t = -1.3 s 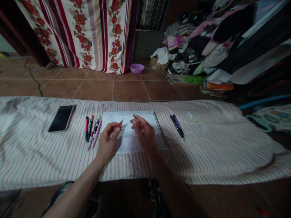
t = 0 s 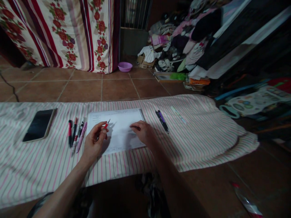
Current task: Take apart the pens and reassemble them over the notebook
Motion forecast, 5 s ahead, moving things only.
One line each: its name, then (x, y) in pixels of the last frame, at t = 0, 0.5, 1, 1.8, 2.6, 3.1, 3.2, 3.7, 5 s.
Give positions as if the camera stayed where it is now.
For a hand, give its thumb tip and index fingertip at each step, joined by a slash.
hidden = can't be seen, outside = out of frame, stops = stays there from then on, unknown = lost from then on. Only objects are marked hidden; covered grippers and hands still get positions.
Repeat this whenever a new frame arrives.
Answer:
blue pen barrel with red end: (103, 129) (101, 131) (102, 131) (105, 133) (105, 134) (105, 135) stops
white ink refill: (109, 121) (107, 124) (108, 125) (112, 126) (112, 126) (112, 127) (113, 127) (114, 127) hidden
small pen spring: hidden hidden (129, 129) (123, 124) (120, 123) (119, 122) (119, 122) (119, 122) (114, 127)
left hand: (108, 130)/(106, 124) (106, 131)/(105, 127) (107, 132)/(106, 129) (109, 133)/(109, 130) (108, 134)/(109, 130) (110, 134)/(110, 130) stops
right hand: (133, 128)/(129, 127) (131, 130)/(128, 129) (131, 130)/(129, 130) (124, 126)/(124, 125) (120, 125)/(119, 123) (122, 121)/(121, 121) (122, 121)/(121, 121) (121, 120)/(120, 121) (117, 124)/(116, 124)

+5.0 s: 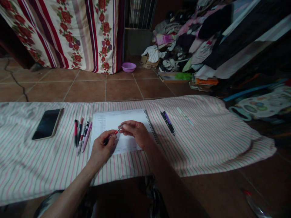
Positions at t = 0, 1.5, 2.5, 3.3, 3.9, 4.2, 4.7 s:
silver pen tip cone: hidden hidden hidden (133, 127) (128, 126) (127, 126) (126, 128)
right hand: (123, 125)/(121, 125) (118, 130)/(117, 128) (135, 125)/(133, 123) (134, 130)/(132, 127) (129, 128)/(128, 126) stops

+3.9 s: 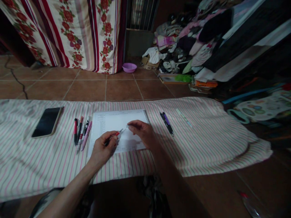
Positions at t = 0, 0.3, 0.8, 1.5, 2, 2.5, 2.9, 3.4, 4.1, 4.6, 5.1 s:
silver pen tip cone: (128, 126) (127, 126) (126, 127) (126, 128) (125, 128) (124, 130) (124, 131) (123, 133) stops
right hand: (129, 128)/(128, 125) (128, 128)/(126, 125) (128, 128)/(126, 125) (127, 129)/(125, 125) (127, 130)/(124, 126) (125, 132)/(122, 128) (124, 133)/(121, 131) (124, 133)/(122, 132) (122, 133)/(123, 134) stops

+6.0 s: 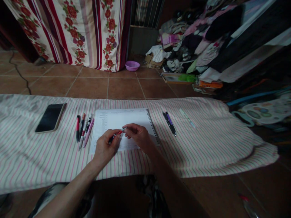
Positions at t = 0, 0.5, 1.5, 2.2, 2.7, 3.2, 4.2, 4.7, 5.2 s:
left hand: (119, 135)/(121, 132) (120, 136)/(122, 133) (120, 136)/(121, 133) (119, 135)/(121, 132) (119, 136)/(121, 133) (119, 136)/(120, 133) (118, 136)/(120, 134) (120, 135)/(121, 131) (121, 136)/(123, 127)

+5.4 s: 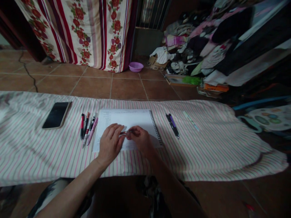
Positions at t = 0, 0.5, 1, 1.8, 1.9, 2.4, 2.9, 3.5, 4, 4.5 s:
blue pen barrel with red end: (124, 134) (109, 134) (106, 134) stops
left hand: (123, 136)/(124, 129) (118, 132)/(119, 133) (111, 134)/(112, 133) (112, 135)/(113, 136) (112, 135)/(114, 136) (116, 133)/(116, 136) (117, 134)/(117, 137) (114, 133)/(116, 134) stops
right hand: (127, 132)/(130, 131) (123, 132)/(125, 132) (118, 135)/(118, 132) (119, 136)/(119, 138) (119, 135)/(119, 138) (121, 134)/(123, 142) (122, 131)/(122, 144) (122, 134)/(120, 136) (121, 132)/(120, 141) (122, 133)/(120, 136)

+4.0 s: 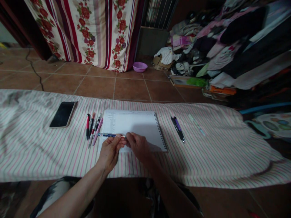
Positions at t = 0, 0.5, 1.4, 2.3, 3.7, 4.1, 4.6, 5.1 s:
left hand: (121, 136)/(122, 138) (119, 135)/(121, 137) (118, 136)/(121, 136) (119, 135)/(121, 137) (119, 135)/(121, 137) (120, 135)/(121, 137) (120, 135)/(121, 137) (116, 134)/(117, 134)
right hand: (126, 134)/(125, 143) (127, 136)/(125, 138) (126, 136)/(124, 136) (126, 137)/(124, 135) (125, 137)/(122, 135) (125, 136)/(122, 137) (125, 137)/(123, 138) (125, 137)/(122, 134)

